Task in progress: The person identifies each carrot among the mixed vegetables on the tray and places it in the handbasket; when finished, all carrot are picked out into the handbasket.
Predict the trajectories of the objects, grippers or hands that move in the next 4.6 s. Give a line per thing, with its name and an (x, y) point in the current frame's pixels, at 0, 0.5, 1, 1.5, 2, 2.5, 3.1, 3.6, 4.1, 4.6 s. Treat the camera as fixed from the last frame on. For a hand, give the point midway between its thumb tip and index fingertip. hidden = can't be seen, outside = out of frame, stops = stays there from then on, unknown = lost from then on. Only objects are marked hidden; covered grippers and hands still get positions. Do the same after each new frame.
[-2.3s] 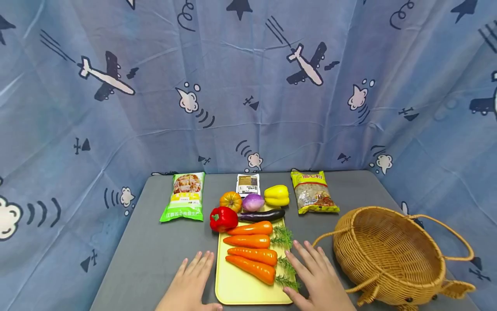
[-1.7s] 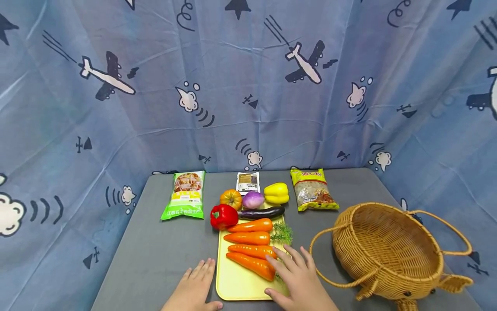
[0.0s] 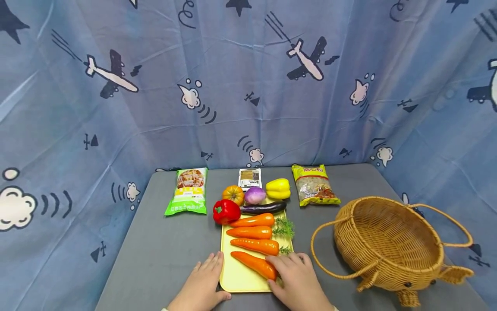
orange carrot with green leaves: (256, 264) (266, 268) (287, 261) (337, 246) (379, 238) (390, 245) (382, 242) (381, 249) hidden hidden
right hand: (274, 269) (284, 272) (310, 270) (362, 258) (404, 252) (410, 251) (401, 242) (398, 242) (389, 244) (356, 256)

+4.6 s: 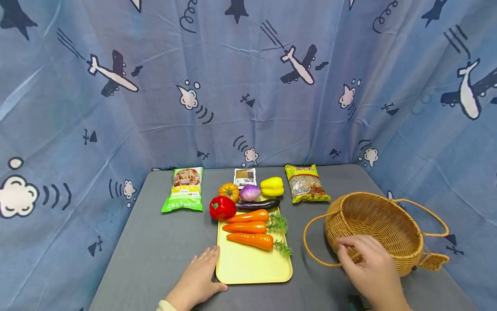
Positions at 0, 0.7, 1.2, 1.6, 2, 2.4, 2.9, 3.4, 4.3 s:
right hand: (345, 243) (315, 246) (296, 248) (285, 250) (277, 250) (277, 246) (273, 247) (273, 252) (272, 255)

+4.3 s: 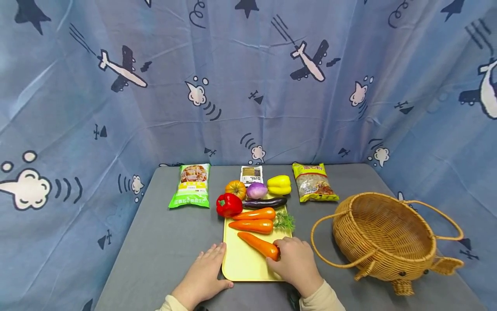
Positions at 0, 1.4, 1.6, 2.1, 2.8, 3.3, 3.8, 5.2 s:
orange carrot with green leaves: (260, 245) (278, 236) (283, 234) (297, 227) (323, 223) (344, 222) (361, 221) (381, 233)
right hand: (279, 254) (299, 246) (303, 245) (317, 238) (342, 235) (364, 235) (380, 235) (402, 241)

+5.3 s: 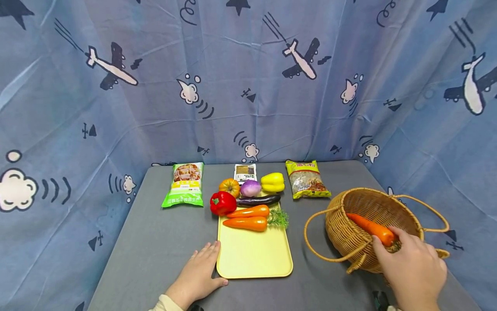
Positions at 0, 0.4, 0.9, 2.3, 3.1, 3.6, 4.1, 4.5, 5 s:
orange carrot with green leaves: (372, 228) (372, 228) (370, 229) (369, 239) stops
right hand: (392, 235) (392, 233) (388, 229) (364, 230) (345, 232) (342, 233) (339, 234) (333, 234) (319, 233)

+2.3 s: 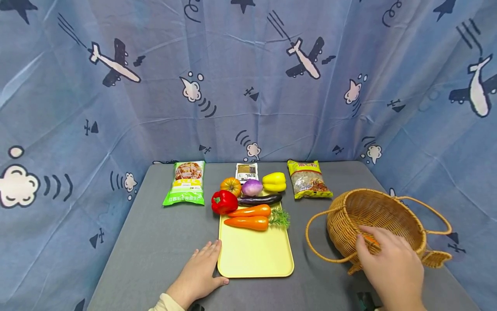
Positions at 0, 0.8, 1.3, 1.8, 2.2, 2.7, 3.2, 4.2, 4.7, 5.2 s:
right hand: (367, 232) (348, 233) (344, 234) (341, 235) (336, 235) (321, 234) (304, 232) (280, 226) (266, 223) (260, 226)

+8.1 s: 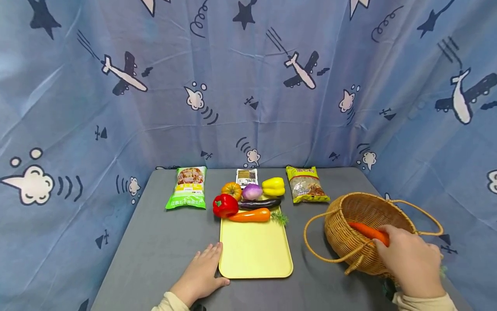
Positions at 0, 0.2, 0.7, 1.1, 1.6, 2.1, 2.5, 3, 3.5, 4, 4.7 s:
orange carrot with green leaves: (373, 233) (371, 232) (366, 228) (364, 232) (361, 227) stops
right hand: (386, 235) (384, 234) (380, 230) (378, 228) (369, 225) (356, 231) (339, 232) (308, 232) (283, 230) (268, 224) (269, 229)

